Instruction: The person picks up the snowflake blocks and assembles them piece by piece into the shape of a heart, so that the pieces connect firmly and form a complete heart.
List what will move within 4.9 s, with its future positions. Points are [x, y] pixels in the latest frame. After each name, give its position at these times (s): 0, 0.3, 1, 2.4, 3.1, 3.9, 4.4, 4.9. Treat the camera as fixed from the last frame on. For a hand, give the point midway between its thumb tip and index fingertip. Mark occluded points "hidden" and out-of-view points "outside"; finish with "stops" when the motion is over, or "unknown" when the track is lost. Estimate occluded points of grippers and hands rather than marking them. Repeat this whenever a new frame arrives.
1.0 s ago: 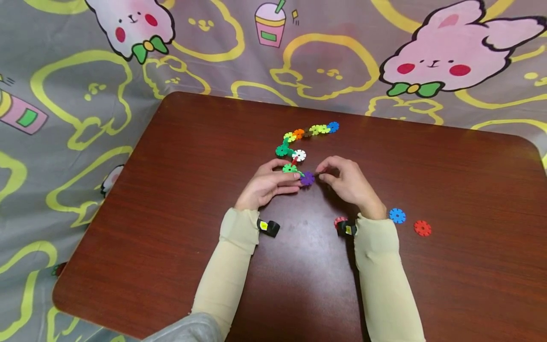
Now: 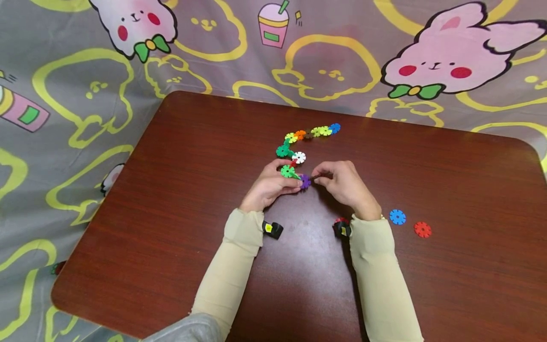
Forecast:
right hand: [313, 178] [311, 179] [309, 180] [309, 176] [309, 178] [309, 181] [320, 175] [355, 186]

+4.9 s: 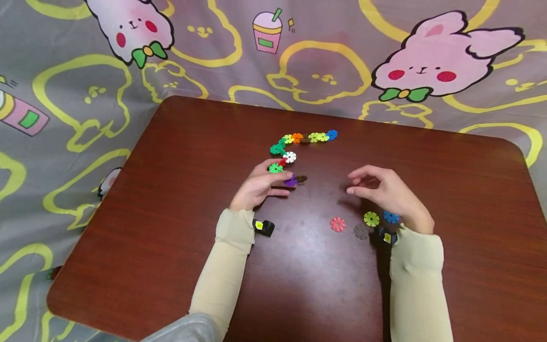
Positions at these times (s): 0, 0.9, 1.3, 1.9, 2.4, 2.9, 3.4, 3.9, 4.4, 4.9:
red snowflake block: [338, 224] [338, 224] [337, 222] [337, 206] [321, 175] [311, 177] stops
right hand: [348, 186] [337, 226] [337, 225] [339, 205] [323, 173] [313, 175] [312, 175] [312, 176] [313, 174] [309, 176]

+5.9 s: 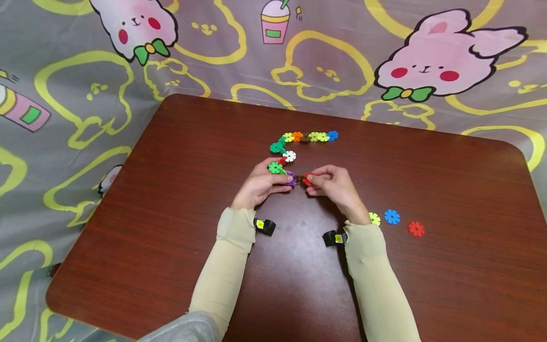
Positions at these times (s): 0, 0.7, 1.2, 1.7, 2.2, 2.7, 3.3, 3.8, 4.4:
yellow-green snowflake block: [373, 219] [373, 219] [373, 219] [373, 219] [376, 219] [377, 218] [377, 208] [333, 180] [325, 179]
right hand: [309, 176] [343, 167] [376, 175] [380, 215] [376, 221] [377, 221] [381, 209] [339, 181] [329, 179]

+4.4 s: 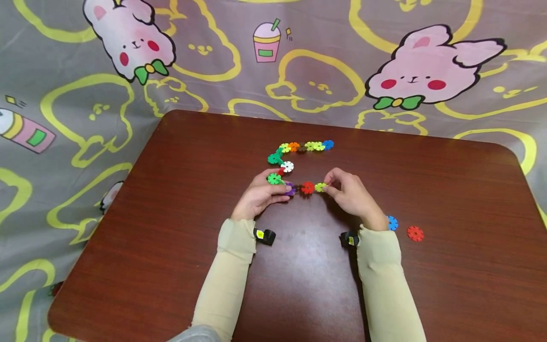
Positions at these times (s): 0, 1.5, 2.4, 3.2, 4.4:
right hand: [325, 187] [316, 189] [320, 189] [362, 186] [364, 238]

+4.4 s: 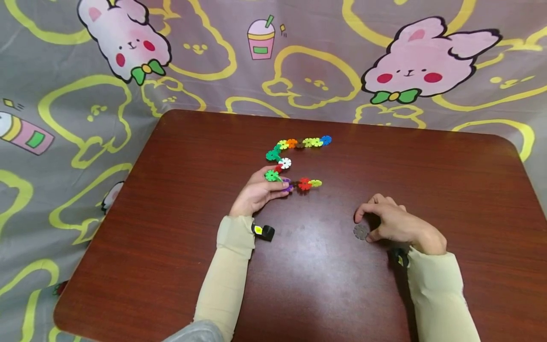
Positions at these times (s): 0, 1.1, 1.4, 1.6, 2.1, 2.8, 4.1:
gray-brown snowflake block: [362, 231] [346, 202] [330, 190] [328, 185] [327, 183] [325, 182] [322, 183]
right hand: [362, 233] [351, 203] [337, 185] [335, 183] [330, 181] [328, 180] [325, 178]

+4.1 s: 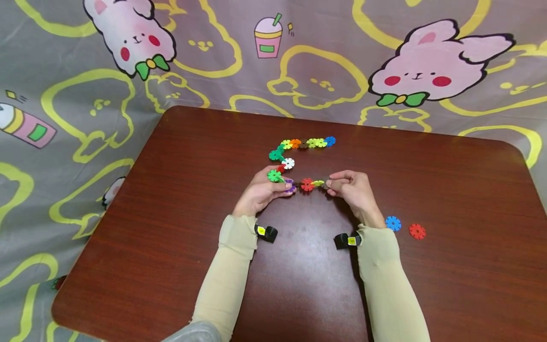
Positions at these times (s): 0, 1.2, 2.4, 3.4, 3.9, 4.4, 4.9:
blue snowflake block: [393, 223] [393, 223] [393, 223] [395, 223] [393, 213] [346, 192] [334, 187]
left hand: [287, 175] [278, 169] [307, 190] [308, 189] stops
right hand: [328, 180] [323, 183] [399, 209] [393, 227] [391, 215] [348, 192] [334, 187]

